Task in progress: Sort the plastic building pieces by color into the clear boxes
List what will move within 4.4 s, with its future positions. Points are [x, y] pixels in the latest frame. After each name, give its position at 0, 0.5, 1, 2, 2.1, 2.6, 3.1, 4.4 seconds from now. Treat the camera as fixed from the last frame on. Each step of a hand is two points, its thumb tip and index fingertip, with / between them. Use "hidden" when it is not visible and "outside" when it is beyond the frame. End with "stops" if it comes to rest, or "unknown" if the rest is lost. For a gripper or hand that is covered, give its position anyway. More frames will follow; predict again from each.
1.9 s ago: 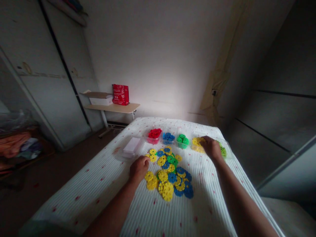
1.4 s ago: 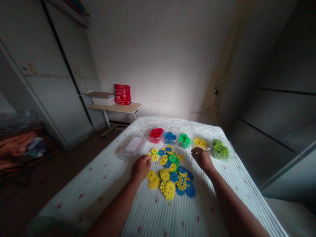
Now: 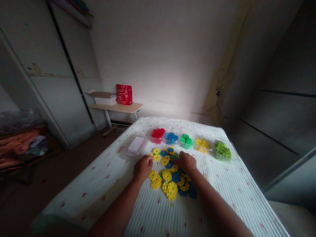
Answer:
green snowflake pieces: [175, 159] [178, 158] [182, 160] [185, 158] [185, 159] [187, 138] hidden hidden
left hand: [150, 160]/[153, 160] [150, 160]/[154, 160] [150, 160]/[153, 160] [150, 160]/[153, 160] [150, 160]/[153, 160] [149, 160]/[153, 160] [150, 160]/[153, 160] [163, 154]/[165, 151]
right hand: [173, 158]/[180, 157] [179, 161]/[178, 159] [183, 160]/[182, 161] [186, 157]/[185, 158] [186, 157]/[186, 158] [192, 138]/[192, 134] [199, 163]/[197, 165] [198, 162]/[197, 166]

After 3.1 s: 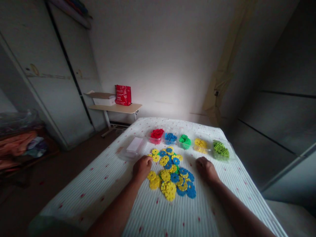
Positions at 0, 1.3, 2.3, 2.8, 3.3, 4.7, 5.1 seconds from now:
blue snowflake pieces: [169, 150] [169, 150] [170, 150] [172, 150] [171, 150] [171, 149] [170, 132]
left hand: [149, 161]/[152, 161] [162, 154]/[164, 152] [168, 150]/[170, 149] [171, 152]/[172, 151] [170, 154]/[171, 149] [170, 149]/[170, 153] [170, 133]/[169, 131]

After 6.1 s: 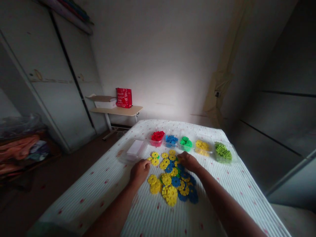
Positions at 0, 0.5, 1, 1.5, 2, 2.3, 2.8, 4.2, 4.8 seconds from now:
yellow snowflake pieces: [179, 159] [181, 156] [173, 155] [186, 146] [201, 143] hidden hidden hidden hidden
right hand: [181, 160]/[177, 158] [182, 157]/[179, 156] [174, 161]/[172, 156] [188, 147]/[187, 148] [195, 154]/[191, 153] [190, 163]/[188, 163] [183, 168]/[184, 166] [188, 176]/[185, 172] [188, 175]/[188, 171]

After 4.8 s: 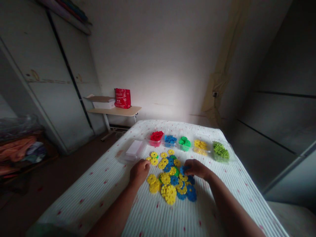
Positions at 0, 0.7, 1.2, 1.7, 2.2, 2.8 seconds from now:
blue snowflake piece: [185, 169] [184, 167] [182, 147] [171, 139] hidden hidden
pile of mixed snowflake pieces: [172, 184] [172, 184] [172, 184] [172, 184] [174, 185] [187, 181]
left hand: [147, 165]/[150, 165] [147, 164]/[150, 165] [147, 165]/[150, 165] [147, 165]/[151, 164] [164, 202]/[166, 176] [177, 176]/[183, 165]
right hand: [187, 174]/[187, 170] [186, 172]/[186, 169] [182, 150]/[180, 148] [189, 163]/[187, 163] [191, 196]/[187, 174] [200, 169]/[195, 165]

